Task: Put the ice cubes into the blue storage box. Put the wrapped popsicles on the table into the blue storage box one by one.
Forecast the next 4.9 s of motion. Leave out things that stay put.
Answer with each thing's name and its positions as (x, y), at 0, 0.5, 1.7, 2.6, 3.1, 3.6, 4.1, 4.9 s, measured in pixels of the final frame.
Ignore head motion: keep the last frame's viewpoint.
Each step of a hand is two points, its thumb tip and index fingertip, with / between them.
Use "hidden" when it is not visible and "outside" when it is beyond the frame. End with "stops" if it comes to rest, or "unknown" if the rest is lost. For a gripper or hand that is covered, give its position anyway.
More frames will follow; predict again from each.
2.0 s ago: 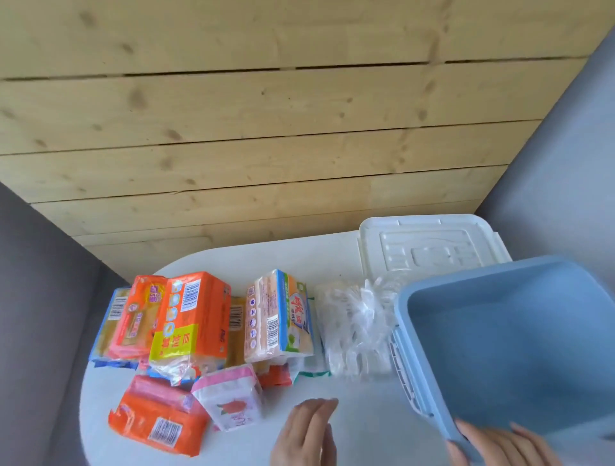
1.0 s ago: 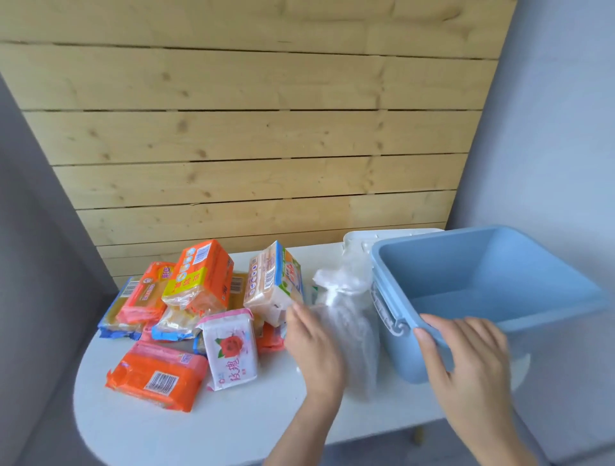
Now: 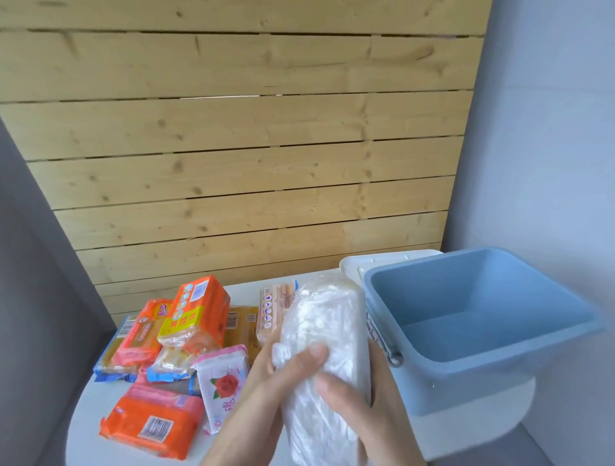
clear bag of ice cubes: (325, 365) (466, 279) (375, 345) (370, 343) stops
beige pack with green and blue label: (275, 309) (275, 309) (281, 305) (404, 275) (425, 325) (403, 333) stops
orange and yellow Tide pack: (196, 313) (196, 313) (196, 313) (196, 313) (196, 313) (196, 313) (200, 308) (457, 289)
left hand: (344, 361)/(331, 319) (406, 282)/(370, 268) (305, 307)/(260, 301) (370, 279)/(347, 256) (351, 342)/(318, 289) (340, 327)/(308, 289) (214, 306)/(187, 324) (355, 327)/(308, 286)
right hand: (317, 412)/(321, 327) (472, 254)/(454, 257) (364, 324)/(398, 322) (401, 272)/(384, 274) (397, 323)/(425, 329) (392, 332)/(412, 336) (390, 321)/(389, 312) (436, 284)/(439, 244)

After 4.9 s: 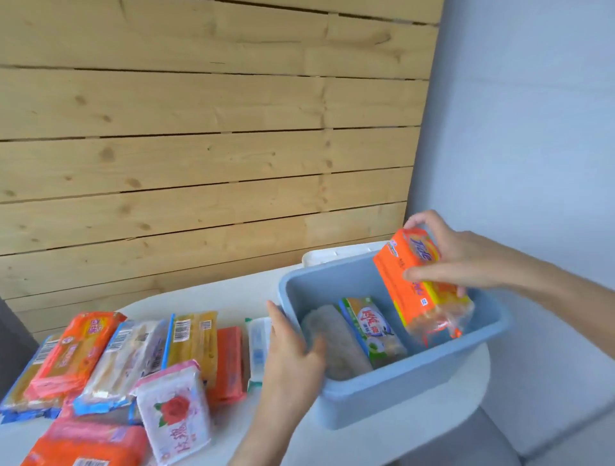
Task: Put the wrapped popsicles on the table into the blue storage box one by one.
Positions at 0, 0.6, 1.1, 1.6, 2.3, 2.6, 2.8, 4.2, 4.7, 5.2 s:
orange and yellow Tide pack: (423, 283) (401, 320) stops
white and pink rose pack: (174, 413) (174, 413) (187, 406) (298, 293) (407, 292) (426, 317) (420, 311) (411, 312) stops
yellow pack with blue edges: (192, 344) (192, 344) (192, 344) (192, 344) (192, 344) (192, 344) (192, 344) (434, 296) (439, 323) (444, 348)
left hand: (320, 330)/(268, 288) (312, 335)/(267, 291) (211, 401)/(175, 367) (281, 260)/(280, 253) (309, 340)/(267, 291) (313, 338)/(274, 287) (263, 351)/(229, 319) (308, 347)/(272, 309) unknown
right hand: (403, 279)/(404, 236) (376, 311)/(384, 297) (377, 291)/(378, 290) (289, 298)/(300, 279) (412, 291)/(405, 287) (411, 306)/(411, 308) (406, 306)/(413, 309) (426, 301)/(401, 295) unknown

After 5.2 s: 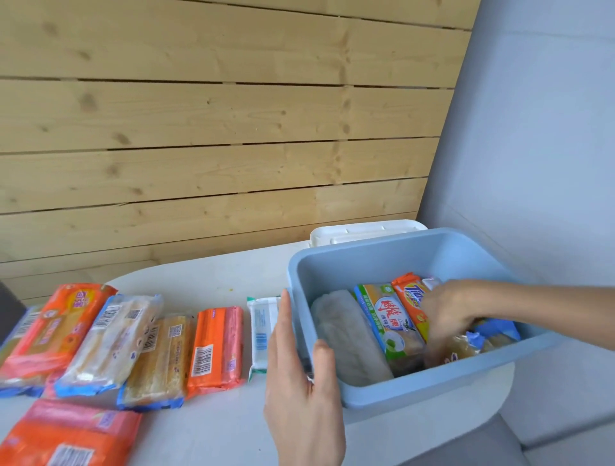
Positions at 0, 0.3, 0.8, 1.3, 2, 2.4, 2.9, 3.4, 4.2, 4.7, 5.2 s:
blue storage box: (418, 322) (418, 322) (418, 322) (418, 322) (423, 336) (424, 352) stops
yellow pack with blue edges: (471, 344) (462, 346) (462, 344) (497, 356) stops
white pack with green edges: (262, 334) (262, 334) (269, 345) (411, 258) (426, 380) (437, 372) stops
orange and pink pack: (216, 350) (216, 350) (216, 350) (216, 350) (216, 350) (222, 332) (239, 278) (379, 332) (352, 346) (354, 374) (354, 374)
white pack with blue edges: (111, 343) (111, 343) (111, 343) (111, 343) (111, 343) (111, 343) (111, 343) (111, 343) (128, 324) (284, 268) (390, 328)
left hand: (326, 352)/(293, 286) (279, 333)/(266, 308) (291, 355)/(282, 287) (427, 312)/(380, 183) (308, 308)/(296, 251) (230, 314)/(201, 311) (184, 242)/(257, 234) (279, 375)/(295, 353) (155, 338)/(115, 339) (289, 275)/(313, 256) (322, 354)/(284, 304)
right hand: (428, 370)/(449, 348) (482, 348)/(471, 335) (478, 345)/(438, 316) (391, 246)/(359, 222) (430, 383)/(426, 382) (428, 377)/(393, 332) (338, 255)/(308, 247) (372, 326)/(367, 335) (341, 324)/(349, 292) (273, 243)/(279, 259) (364, 317)/(405, 310)

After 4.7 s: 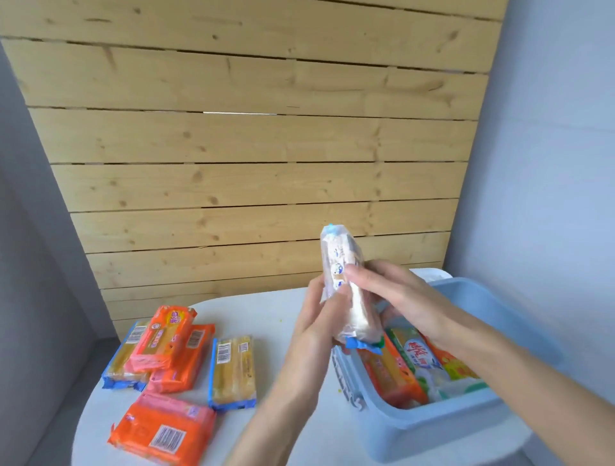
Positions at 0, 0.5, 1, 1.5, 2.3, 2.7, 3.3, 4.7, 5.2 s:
white pack with blue edges: (348, 286) (418, 352) (417, 352) (425, 350) stops
yellow pack with blue edges: (233, 372) (233, 372) (236, 357) (408, 274) (457, 342) (445, 334) stops
orange and pink pack: (163, 429) (163, 429) (163, 429) (163, 429) (163, 429) (160, 421) (309, 353) (479, 319) (479, 319)
orange and pink pack: (162, 337) (162, 337) (162, 337) (162, 337) (162, 337) (162, 337) (162, 337) (168, 328) (357, 270)
left hand: (351, 290)/(363, 281) (364, 362)/(333, 325) (249, 365)/(212, 347) (411, 273)/(420, 259) (368, 346)/(336, 304) (233, 424)/(172, 392) (352, 399)/(273, 294) (179, 338)/(154, 347) (395, 310)/(325, 255)
right hand: (344, 270)/(338, 286) (396, 343)/(430, 338) (394, 336)/(419, 325) (402, 267)/(385, 242) (425, 331)/(439, 325) (439, 333)/(442, 325) (308, 343)/(292, 323) (435, 364)/(418, 338) (357, 272)/(354, 267)

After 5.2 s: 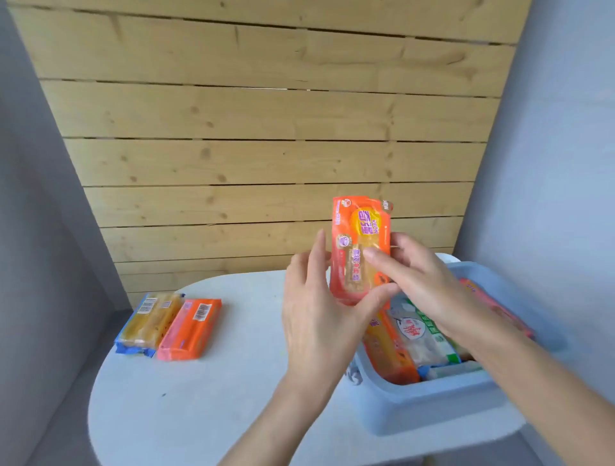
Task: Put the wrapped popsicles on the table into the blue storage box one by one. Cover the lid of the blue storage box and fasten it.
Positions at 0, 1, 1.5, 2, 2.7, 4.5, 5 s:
white box lid: (446, 258) (446, 258) (446, 258) (446, 258) (446, 258) (415, 266) (435, 219)
orange and pink pack: (360, 248) (383, 331) (390, 344) stops
orange and pink pack: (190, 329) (219, 326) (364, 290) (418, 321) (415, 316) stops
yellow pack with blue edges: (149, 323) (149, 323) (149, 323) (149, 323) (157, 313) (451, 319) (451, 319)
left hand: (397, 288)/(329, 231) (222, 340)/(206, 328) (351, 288)/(375, 290) (370, 356)/(336, 301) (159, 325)/(143, 331) (358, 278)/(356, 286) (347, 220)/(350, 217)
right hand: (360, 249)/(359, 246) (380, 322)/(382, 301) (350, 293)/(359, 281) (399, 302)/(430, 309) unknown

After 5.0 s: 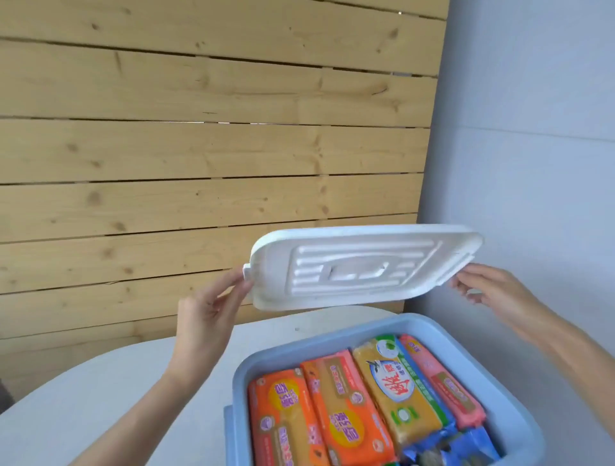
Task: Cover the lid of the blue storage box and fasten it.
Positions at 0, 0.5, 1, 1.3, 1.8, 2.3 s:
blue storage box: (380, 408) (380, 408) (380, 408) (380, 408) outside (372, 406)
white box lid: (363, 266) (381, 411) (377, 413) (377, 420) (375, 414) (392, 359)
left hand: (249, 280)/(255, 274) outside/(261, 438) (269, 437)/(223, 394) (264, 446)/outside outside/(243, 451) (298, 378)/(308, 374)
right hand: (458, 275)/(445, 281) (486, 349)/(459, 348) (464, 361)/(456, 343) (460, 383)/(462, 383) (463, 370)/(465, 382) (453, 411)/(453, 434)

